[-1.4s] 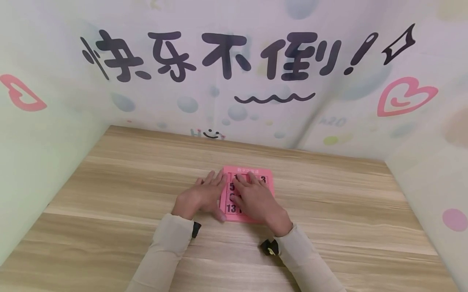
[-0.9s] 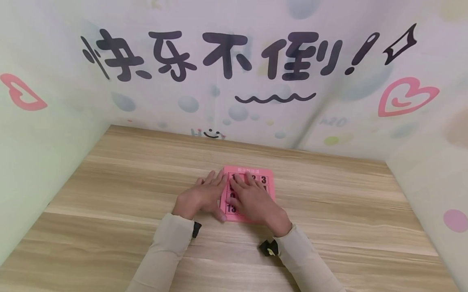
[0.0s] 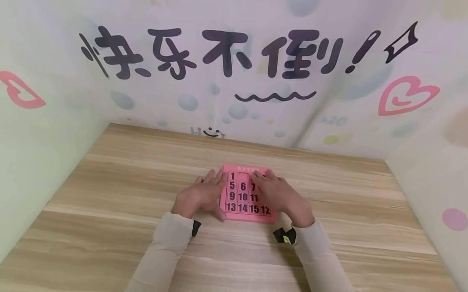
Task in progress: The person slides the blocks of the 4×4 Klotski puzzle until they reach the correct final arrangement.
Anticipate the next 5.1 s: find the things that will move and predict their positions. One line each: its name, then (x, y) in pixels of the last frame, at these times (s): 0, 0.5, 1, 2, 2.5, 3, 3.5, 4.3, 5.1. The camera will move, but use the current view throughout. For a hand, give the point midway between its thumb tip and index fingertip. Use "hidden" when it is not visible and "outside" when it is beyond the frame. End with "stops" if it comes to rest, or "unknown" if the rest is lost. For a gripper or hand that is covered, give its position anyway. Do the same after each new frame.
pink number 2 tile: (253, 177) (253, 177) (253, 177) (251, 177) (250, 177) (247, 177) (245, 177) stops
right hand: (252, 181) (259, 185) (257, 185) (253, 185) (250, 185) (247, 184) (243, 185) (239, 186) (260, 183)

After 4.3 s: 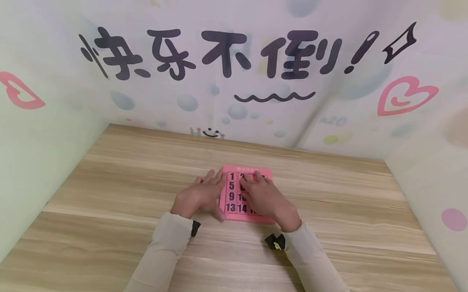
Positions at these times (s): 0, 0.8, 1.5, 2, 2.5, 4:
pink number 3 tile: (263, 178) (263, 178) (262, 178) (258, 178) (255, 178) (252, 178)
right hand: (238, 186) (260, 183) (261, 185) (257, 185) (253, 185) (262, 195)

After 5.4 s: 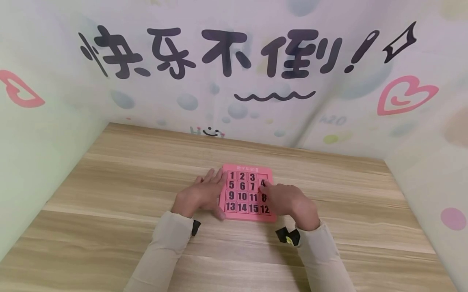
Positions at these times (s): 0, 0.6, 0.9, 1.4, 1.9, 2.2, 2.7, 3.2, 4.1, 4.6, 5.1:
pink number 8 tile: (264, 198) (264, 198) (264, 198) (264, 198) (264, 197) (264, 197) (264, 193) (263, 188) stops
right hand: (262, 191) (261, 189) (261, 188) (264, 190) (265, 206) (265, 207) (264, 205) (262, 198) (259, 194) (264, 205) (267, 217)

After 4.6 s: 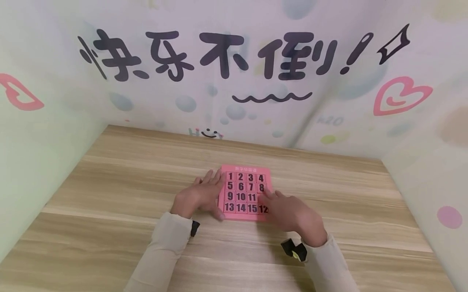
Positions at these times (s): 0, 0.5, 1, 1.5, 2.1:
pink number 12 tile: (263, 209) (264, 210) (264, 208) (263, 202) (263, 198)
right hand: (262, 205) (265, 217) (265, 218) (263, 212) (263, 209)

